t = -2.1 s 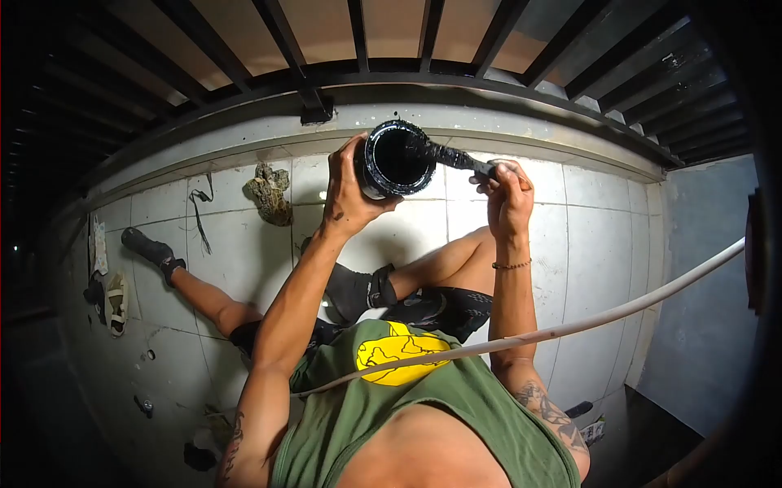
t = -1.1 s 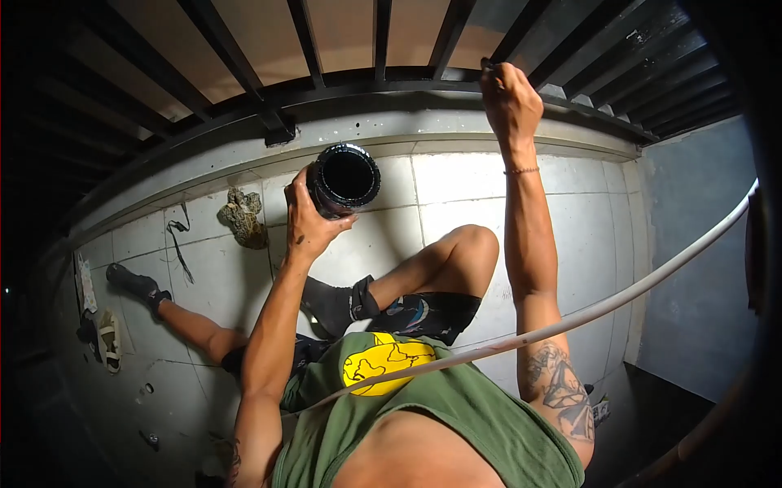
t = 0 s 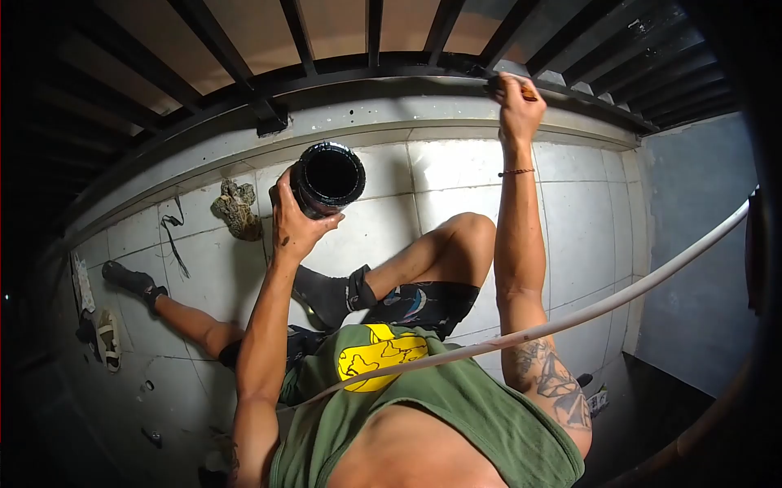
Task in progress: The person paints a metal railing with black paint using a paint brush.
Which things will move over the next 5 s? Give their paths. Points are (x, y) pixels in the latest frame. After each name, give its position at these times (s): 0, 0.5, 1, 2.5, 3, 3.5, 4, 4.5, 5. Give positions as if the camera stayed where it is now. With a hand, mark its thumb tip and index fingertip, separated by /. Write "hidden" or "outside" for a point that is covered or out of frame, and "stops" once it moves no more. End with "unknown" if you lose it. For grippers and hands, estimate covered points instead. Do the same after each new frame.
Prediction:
black paint can: (328, 179) (329, 182) (333, 183) (344, 180) (337, 189) (329, 189) (318, 194) stops
paint brush: (486, 76) (483, 68) (502, 43) hidden hidden hidden hidden hidden hidden
left hand: (339, 215)/(296, 164) (340, 217)/(299, 166) (341, 221)/(306, 168) (356, 229)/(315, 169) (347, 236)/(305, 173) (337, 235)/(294, 176) stops
right hand: (508, 72)/(501, 74) (503, 67)/(499, 70) (526, 41)/(517, 46) unknown

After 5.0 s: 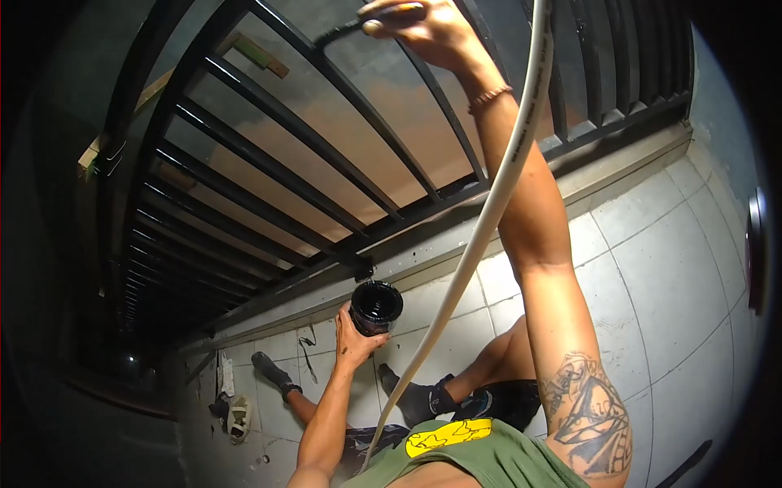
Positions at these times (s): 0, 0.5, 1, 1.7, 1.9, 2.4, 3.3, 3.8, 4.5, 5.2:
black paint can: (375, 307) (383, 307) (387, 304) (375, 304) (378, 310) (367, 316) (371, 315) (385, 311) (385, 315) (372, 324)
paint brush: (360, 23) (480, 166) (457, 177) (472, 166) (450, 194) (443, 213) (453, 177) (446, 175) (477, 196) (459, 224)
left hand: (387, 336)/(354, 301) (396, 334)/(366, 300) (399, 334)/(373, 299) (391, 331)/(362, 299) (391, 336)/(361, 302) (380, 341)/(348, 311) (384, 338)/(354, 310) (396, 337)/(365, 306) (395, 339)/(367, 311) (384, 346)/(354, 320)
right hand: (371, 26)/(363, 17) (459, 167)/(460, 156) (473, 157)/(474, 171) (474, 156)/(476, 163) (460, 188)/(465, 191) (448, 221)/(445, 211) (456, 175)/(463, 167) (444, 170)/(452, 165) (488, 199)/(491, 195) (469, 238)/(464, 230)

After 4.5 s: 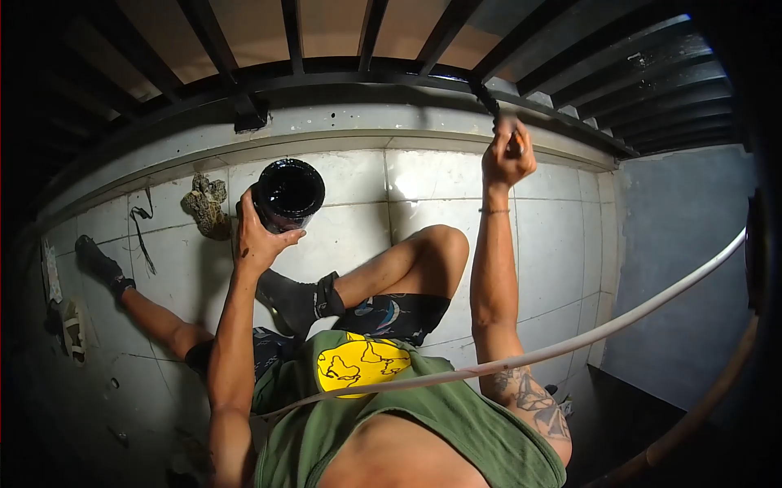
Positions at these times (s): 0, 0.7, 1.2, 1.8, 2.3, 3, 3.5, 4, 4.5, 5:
black paint can: (288, 194) (266, 205) (273, 200) (277, 192) (284, 192) (287, 192) (300, 187) (299, 183) (296, 176) (350, 111)
paint brush: (492, 107) (443, 117) (437, 105) (484, 70) outside (485, 53) (481, 110) hidden hidden (515, 87)
left hand: (298, 232)/(262, 185) (279, 239)/(239, 196) (287, 237)/(246, 191) (291, 235)/(253, 184) (297, 232)/(257, 181) (300, 231)/(260, 178) (310, 230)/(267, 173) (315, 232)/(266, 166) (312, 223)/(264, 159) (369, 172)/(307, 84)
right hand: (507, 120)/(508, 117) (444, 137)/(449, 127) (433, 134)/(441, 124) (488, 91)/(500, 83) (538, 40)/(549, 31) (481, 92)/(486, 83) (486, 134)/(496, 126) unknown

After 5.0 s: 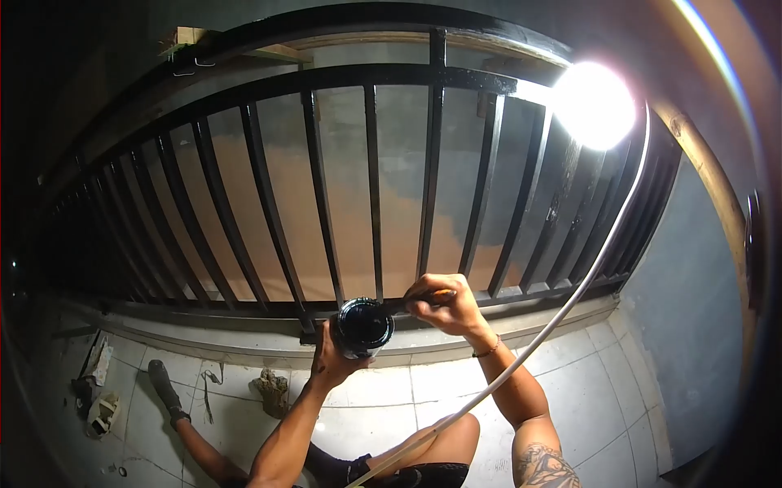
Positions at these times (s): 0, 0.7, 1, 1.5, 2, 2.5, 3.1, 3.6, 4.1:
black paint can: (363, 328) (361, 319) (359, 319) (384, 322) (387, 324) (384, 323) (360, 339) (331, 345) (324, 344)
paint brush: (409, 300) (366, 312) (363, 328) (424, 319) (417, 307) (464, 164) (489, 136) (478, 126) (492, 135)
left hand: (376, 361)/(341, 314) (368, 349)/(335, 298) (368, 345)/(337, 297) (383, 349)/(359, 305) (388, 349)/(363, 307) (387, 353)/(358, 308) (368, 368)/(338, 328) (340, 375)/(311, 336) (334, 374)/(305, 335)
right hand: (412, 306)/(410, 300) (368, 323)/(365, 314) (369, 334)/(366, 325) (432, 317)/(437, 311) (427, 307)/(429, 298) (460, 205)/(457, 190) (501, 160)/(509, 155) (479, 149)/(485, 145) (496, 160)/(499, 156)

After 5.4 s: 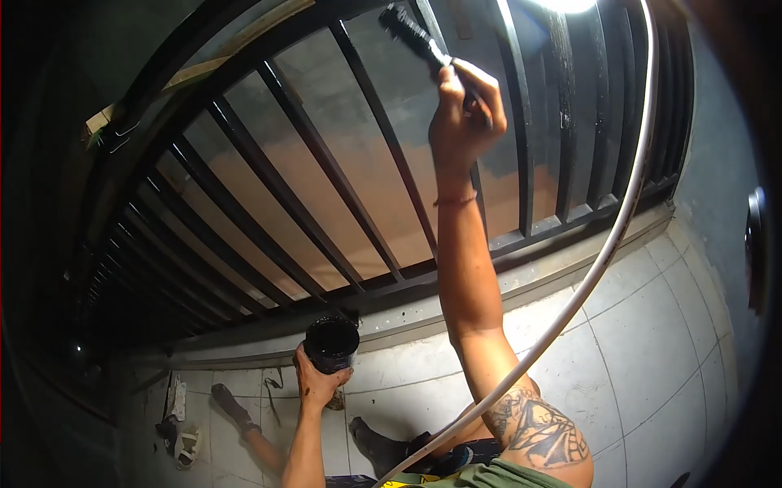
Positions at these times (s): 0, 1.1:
paint brush: (428, 46) (400, 42)
right hand: (444, 71)/(451, 65) (431, 55)/(435, 51)

